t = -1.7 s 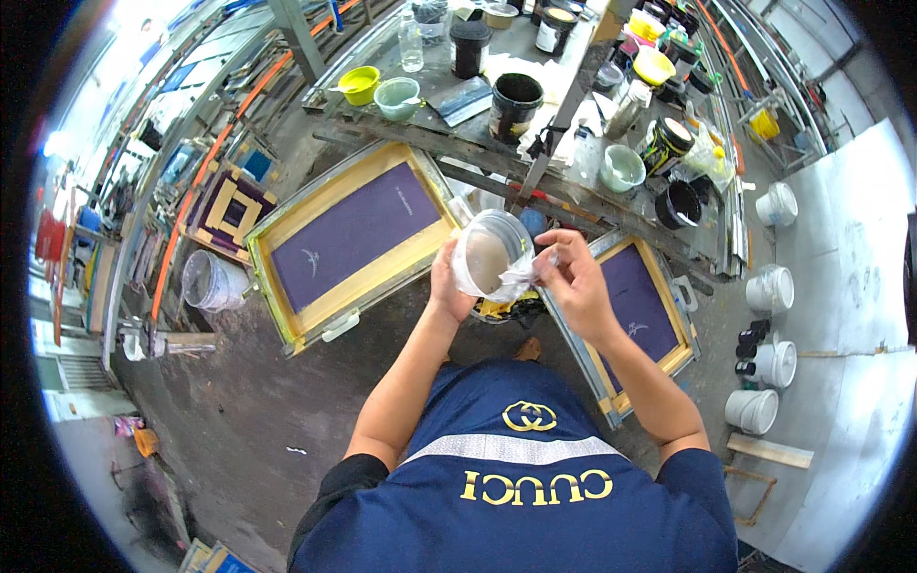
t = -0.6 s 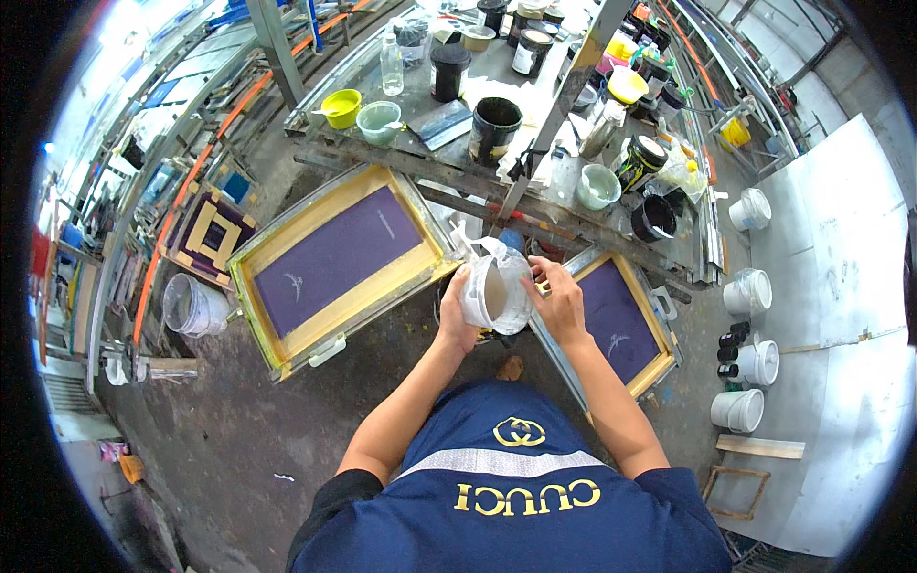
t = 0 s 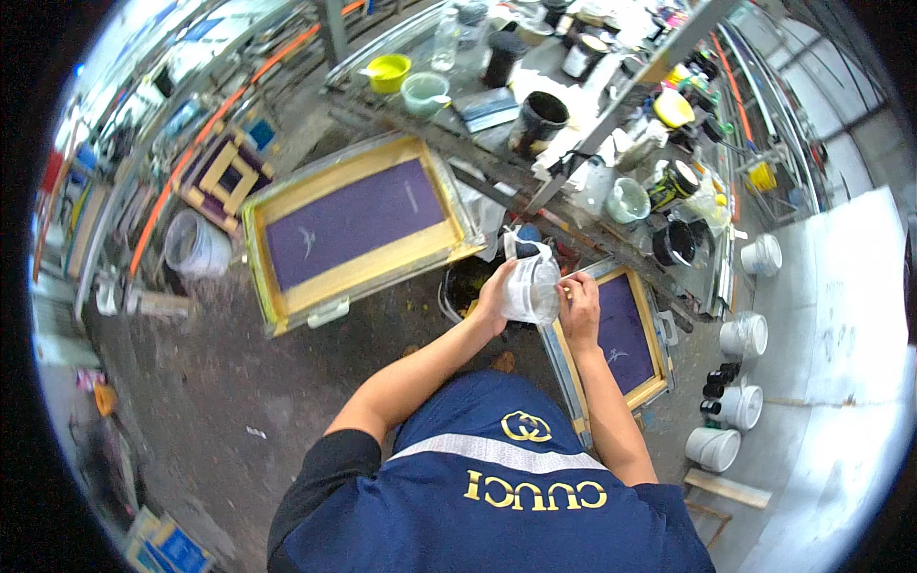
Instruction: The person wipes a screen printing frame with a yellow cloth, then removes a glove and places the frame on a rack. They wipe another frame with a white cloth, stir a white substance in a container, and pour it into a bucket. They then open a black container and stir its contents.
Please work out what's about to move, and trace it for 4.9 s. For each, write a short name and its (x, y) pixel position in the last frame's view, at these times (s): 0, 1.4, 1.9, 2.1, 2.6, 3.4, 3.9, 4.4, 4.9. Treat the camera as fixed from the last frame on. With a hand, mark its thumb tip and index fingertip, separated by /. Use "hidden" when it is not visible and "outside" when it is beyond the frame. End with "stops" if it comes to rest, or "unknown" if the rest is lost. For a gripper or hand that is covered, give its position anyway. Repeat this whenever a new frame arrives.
clear plastic tub: (530, 288) (514, 293) (508, 289) (512, 291) (511, 295) (519, 332) (509, 300) (488, 297) (487, 301)
crumpled white film scrap: (542, 284) (530, 289) (517, 293) (523, 295) (523, 291) (531, 318) (522, 295) hidden hidden
left hand: (512, 260)/(530, 263) (493, 270)/(510, 272) (486, 267)/(515, 268) (489, 266)/(518, 270) (486, 266)/(514, 271) (502, 289)/(525, 296) (485, 270)/(515, 274) (481, 266)/(512, 263) (479, 267)/(505, 263)
right hand: (560, 289)/(565, 286) (544, 288)/(546, 286) (533, 318)/(526, 302) (540, 321)/(537, 300) (555, 309)/(546, 290) (531, 300)/(535, 293) (543, 300)/(538, 296) (509, 288)/(511, 283) (499, 283)/(501, 287)

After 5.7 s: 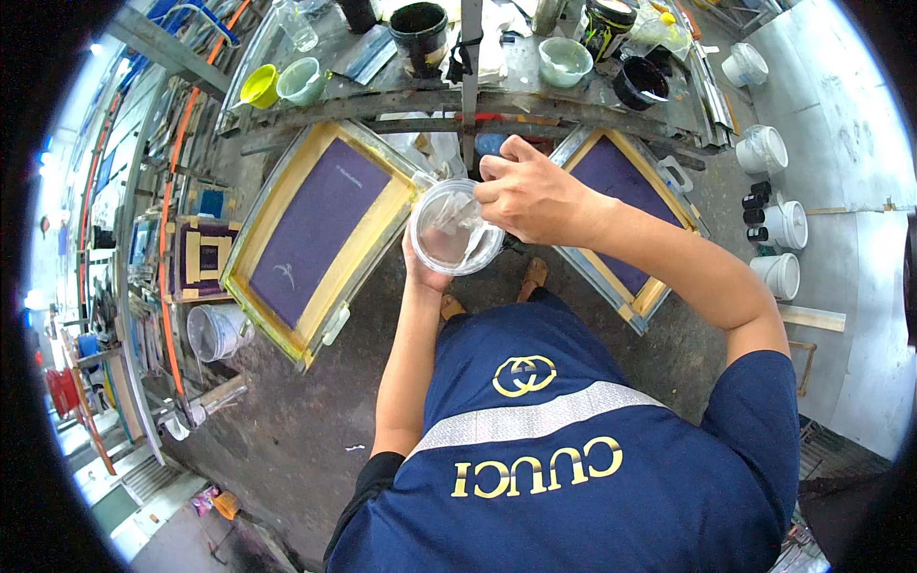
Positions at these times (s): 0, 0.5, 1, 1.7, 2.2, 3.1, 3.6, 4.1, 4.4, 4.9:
clear plastic tub: (456, 228) (457, 237) (456, 229) (464, 232) (469, 227) (468, 241) (459, 235) (464, 237) (466, 236) (472, 237)
crumpled white film scrap: (463, 218) (472, 218) (470, 241) (471, 241) (469, 233) (465, 220) (470, 227) (461, 241) stops
left hand: (413, 211)/(444, 192) (412, 220)/(445, 207) (412, 215)/(440, 200) (418, 214)/(442, 200) (430, 211)/(456, 201) (426, 227)/(449, 215) (419, 226)/(441, 212) (423, 227)/(443, 213) (424, 228)/(446, 211) (428, 229)/(453, 215)
right hand: (502, 216)/(507, 218) (492, 176)/(502, 178) (494, 231)/(500, 228) (481, 237)/(489, 223) (491, 264)/(490, 259) (484, 212)/(484, 205) (493, 232)/(497, 226) (469, 243)/(477, 235) (472, 222)/(482, 214) (479, 233)/(483, 224)

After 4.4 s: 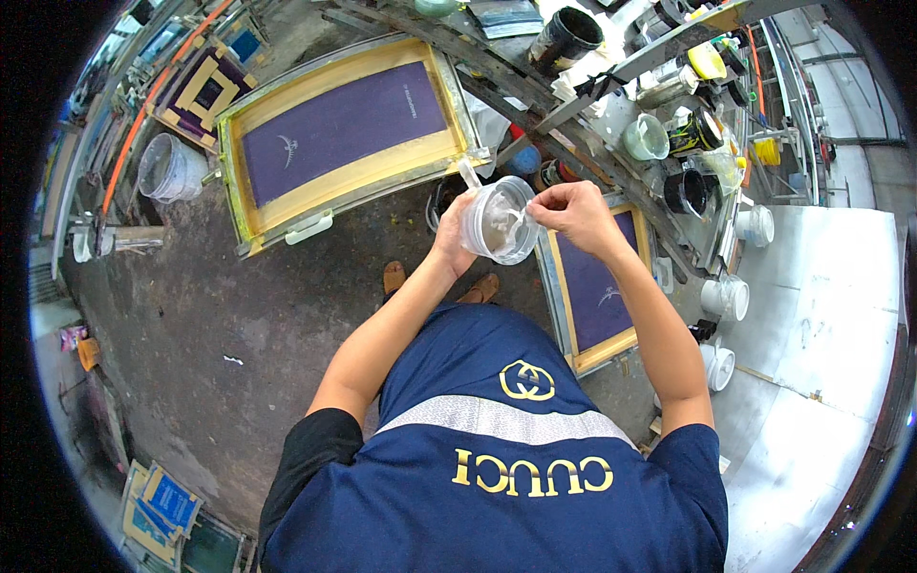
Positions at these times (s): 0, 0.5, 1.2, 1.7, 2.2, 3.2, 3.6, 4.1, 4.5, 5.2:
clear plastic tub: (500, 221) (500, 224) (498, 226) (483, 223) (485, 230) (513, 242) (500, 216) (493, 215) (498, 212) (504, 208)
white plastic spatula: hidden hidden hidden hidden hidden (528, 188) (573, 220) (525, 242) (526, 214) (545, 196)
crumpled white film scrap: (510, 222) (523, 219) (506, 236) (488, 232) (490, 236) (515, 250) (500, 228) (485, 230) (480, 217) (497, 210)
left hand: (470, 191)/(495, 189) (468, 194)/(495, 196) (461, 184)/(504, 195) (447, 181)/(492, 188) (454, 193)/(496, 201) (485, 189)/(522, 208) (461, 175)/(498, 181) (453, 188)/(480, 181) (449, 181)/(486, 178) (468, 165)/(501, 168)
right hand: (530, 213)/(536, 212) (544, 227)/(547, 222) (542, 229)/(536, 219) (595, 174)/(595, 157) (620, 99)/(621, 101) (550, 220)/(536, 224) (620, 248)/(620, 234) (559, 250)/(567, 256) (557, 223)/(563, 230) (580, 238)/(580, 226)

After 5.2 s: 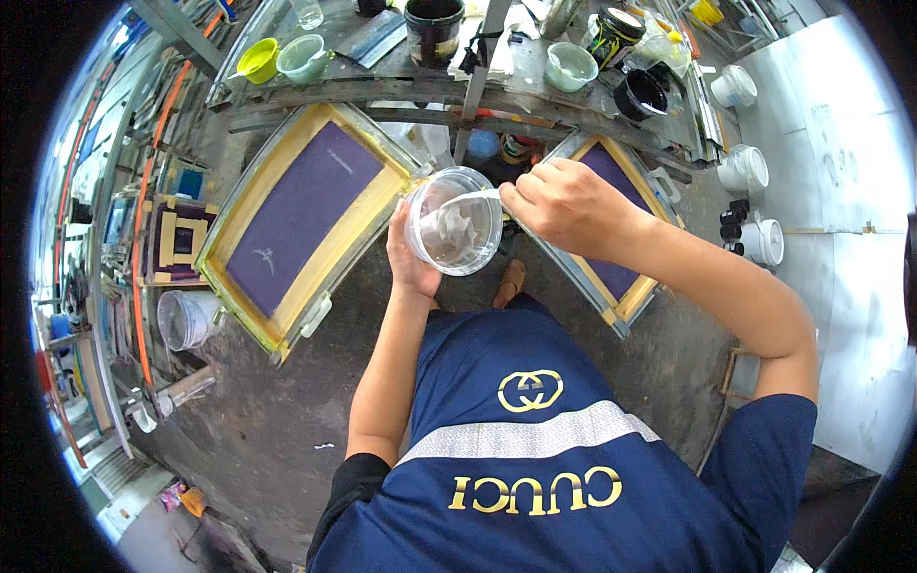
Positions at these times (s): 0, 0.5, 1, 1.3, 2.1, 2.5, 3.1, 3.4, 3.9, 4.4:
clear plastic tub: (454, 221) (456, 228) (449, 230) (444, 210) (454, 230) (447, 248) (493, 299) (508, 309) (475, 299) (445, 290)
white plastic spatula: (470, 198) (481, 264) (469, 213) (486, 210) (471, 203) (469, 234) (514, 279) (540, 306) (503, 307) (464, 294)
crumpled white film scrap: (449, 226) (447, 244) (439, 226) (439, 208) (452, 231) (452, 257) (491, 310) (507, 329) (476, 308) hidden
left hand: (399, 203)/(432, 186) (404, 224)/(425, 202) (388, 221)/(429, 194) (381, 201)/(420, 172) (394, 223)/(436, 201) (402, 221)/(446, 215) (461, 258)/(509, 270) (471, 287)/(527, 287) (430, 280)/(470, 268) (423, 264)/(439, 269)
right hand: (525, 218)/(521, 205) (501, 262)/(506, 267) (522, 220)/(526, 215) (532, 226)/(540, 222) (515, 223)/(522, 220) (509, 256)/(509, 251) (545, 320)/(534, 313) (583, 284)/(594, 281) (542, 324)/(538, 313) (486, 304)/(477, 292)

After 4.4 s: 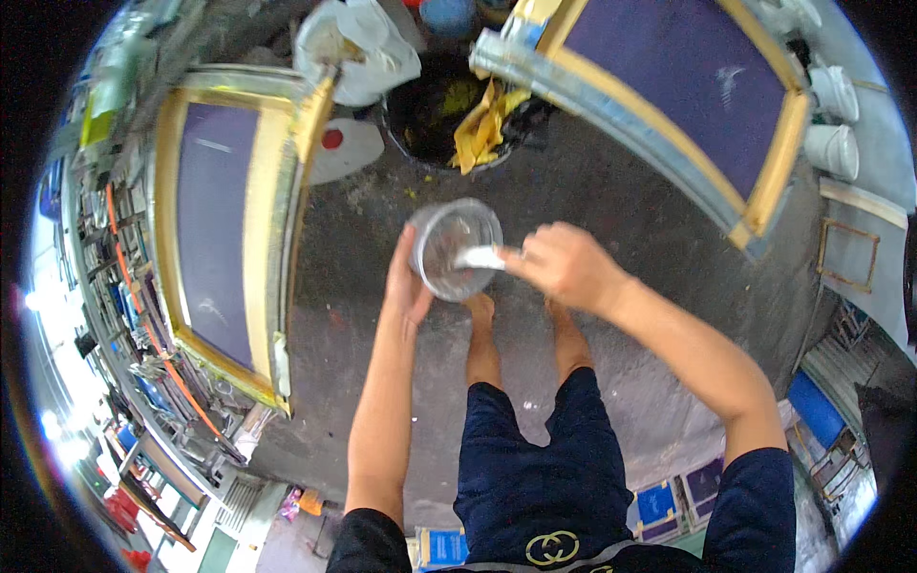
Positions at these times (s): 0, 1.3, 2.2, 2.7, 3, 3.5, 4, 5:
clear plastic tub: (456, 248) (419, 93) (437, 102) (437, 119) (428, 120) (430, 121) (427, 119) (428, 105)
white plastic spatula: (481, 258) hidden hidden (516, 121) (537, 134) (516, 111) (550, 138) (471, 130)
left hand: (401, 222)/(437, 214) (384, 55)/(393, 46) (432, 63)/(425, 49) (426, 90)/(413, 88) (416, 93)/(407, 89) (419, 93)/(411, 88) (410, 100)/(405, 95) (396, 85)/(395, 78)
right hand: (528, 266)/(506, 249) (487, 77)/(483, 64) (492, 98)/(490, 108) (549, 139)/(530, 127) (581, 157)/(556, 145) (546, 124)/(541, 119) (575, 147)/(574, 146) (495, 136)/(490, 129)

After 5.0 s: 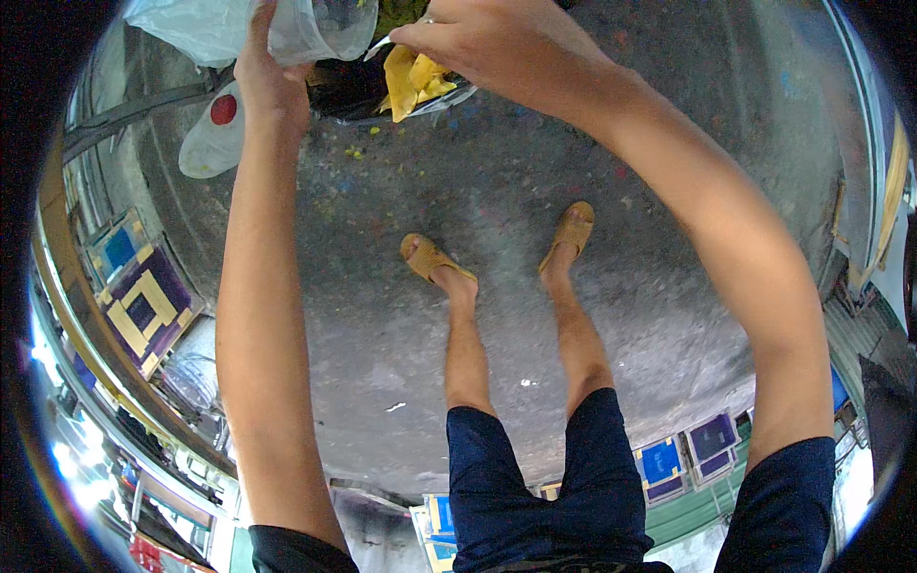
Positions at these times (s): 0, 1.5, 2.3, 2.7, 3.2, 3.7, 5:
clear plastic tub: (324, 29) (300, 57) (332, 57) (330, 50) (318, 38) (304, 66) (335, 60)
white plastic spatula: (381, 44) (298, 27) (370, 2) (374, 1) (387, 54) (445, 39) (420, 23)
left hand: (255, 11)/(268, 4) (218, 63)/(283, 12) (259, 36)/(309, 4) (253, 35)/(294, 6) (271, 32)/(279, 9) (258, 58)/(265, 48) (275, 65)/(300, 41)
right hand: (435, 48)/(422, 37) (359, 53)/(360, 39) (436, 42)/(408, 20) (451, 34)/(431, 0) (426, 48)/(422, 54) (504, 72)/(482, 50) (463, 37)/(442, 12)

